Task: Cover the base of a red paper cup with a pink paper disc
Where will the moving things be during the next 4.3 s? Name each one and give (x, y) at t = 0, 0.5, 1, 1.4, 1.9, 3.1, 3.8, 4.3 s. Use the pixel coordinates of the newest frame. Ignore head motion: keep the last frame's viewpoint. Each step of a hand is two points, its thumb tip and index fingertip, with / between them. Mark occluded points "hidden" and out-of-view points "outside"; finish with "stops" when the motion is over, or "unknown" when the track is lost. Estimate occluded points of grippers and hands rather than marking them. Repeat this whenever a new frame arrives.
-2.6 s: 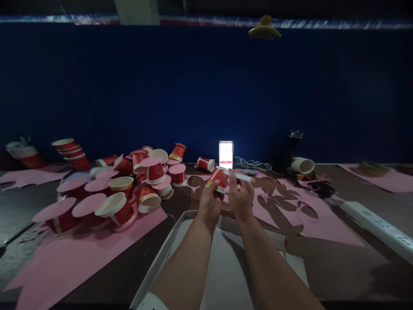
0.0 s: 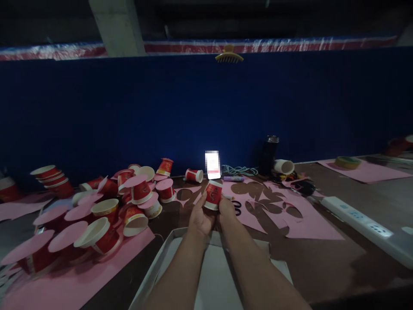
red paper cup: (213, 195) (213, 194) (210, 192) (202, 191) (201, 190) (199, 191) (201, 187) (199, 186)
white glue pen: hidden hidden hidden (225, 189) (225, 191) (223, 188) (220, 188) (215, 189)
left hand: (208, 193)/(209, 187) (222, 199)/(219, 195) (220, 196)/(217, 197) (212, 195)/(208, 195) (210, 195)/(207, 195) (208, 195)/(206, 195) (209, 193)/(210, 194) (210, 194)/(211, 196)

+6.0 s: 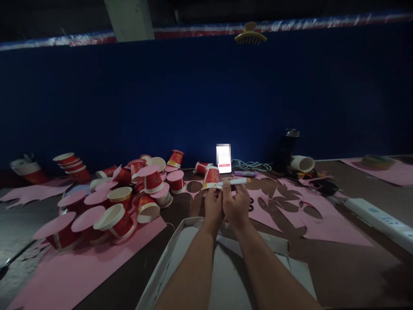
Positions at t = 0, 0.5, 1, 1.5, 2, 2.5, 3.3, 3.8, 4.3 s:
red paper cup: (212, 178) (212, 178) (213, 177) (213, 177) (213, 177) (211, 177) (218, 173) (223, 175) (222, 175)
right hand: (226, 181)/(223, 180) (229, 180)/(226, 180) (228, 180)/(224, 180) (228, 180)/(224, 181) (231, 178)/(228, 177) (232, 180)/(232, 176) unknown

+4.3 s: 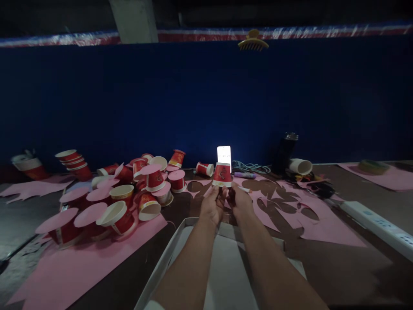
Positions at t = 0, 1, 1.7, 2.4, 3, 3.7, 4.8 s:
red paper cup: (223, 175) (213, 174) (213, 174) (213, 176) (214, 177) (213, 176) (210, 174)
white glue pen: hidden (239, 182) (230, 184) (228, 184) (229, 183) (231, 183) (236, 183)
right hand: (230, 182)/(232, 183) (231, 177)/(227, 177) (225, 181)/(221, 180) (224, 182)/(222, 182) (224, 181)/(222, 181) (227, 180)/(224, 182) (231, 178)/(226, 179)

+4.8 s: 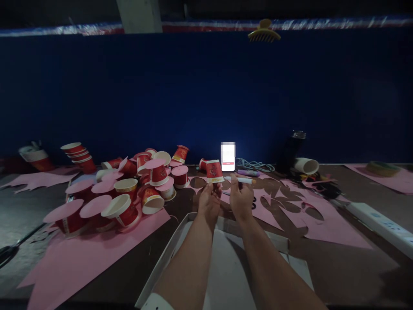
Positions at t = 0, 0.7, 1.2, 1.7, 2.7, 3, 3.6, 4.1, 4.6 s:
red paper cup: (214, 171) (215, 171) (215, 171) (195, 166) (230, 170) (229, 172) (224, 174) (204, 189) (200, 191)
white glue pen: (241, 180) (240, 180) (239, 180) (245, 181) (251, 185) (249, 185) (243, 186) (222, 192) (218, 193)
small orange pen cap: hidden hidden hidden hidden hidden hidden hidden (188, 173) (178, 176)
left hand: (212, 183)/(214, 181) (213, 183)/(214, 182) (213, 183)/(214, 182) (196, 178)/(197, 177) (215, 195)/(216, 194) (218, 199)/(216, 200) (205, 182)/(203, 177) (190, 175)/(185, 170) (177, 176)/(175, 175)
right hand: (236, 174)/(231, 176) (234, 174)/(229, 177) (232, 175)/(228, 177) (239, 174)/(238, 172) (240, 175)/(243, 176) (238, 176)/(241, 176) (233, 180)/(235, 178) (213, 190)/(213, 187) (212, 192)/(212, 189)

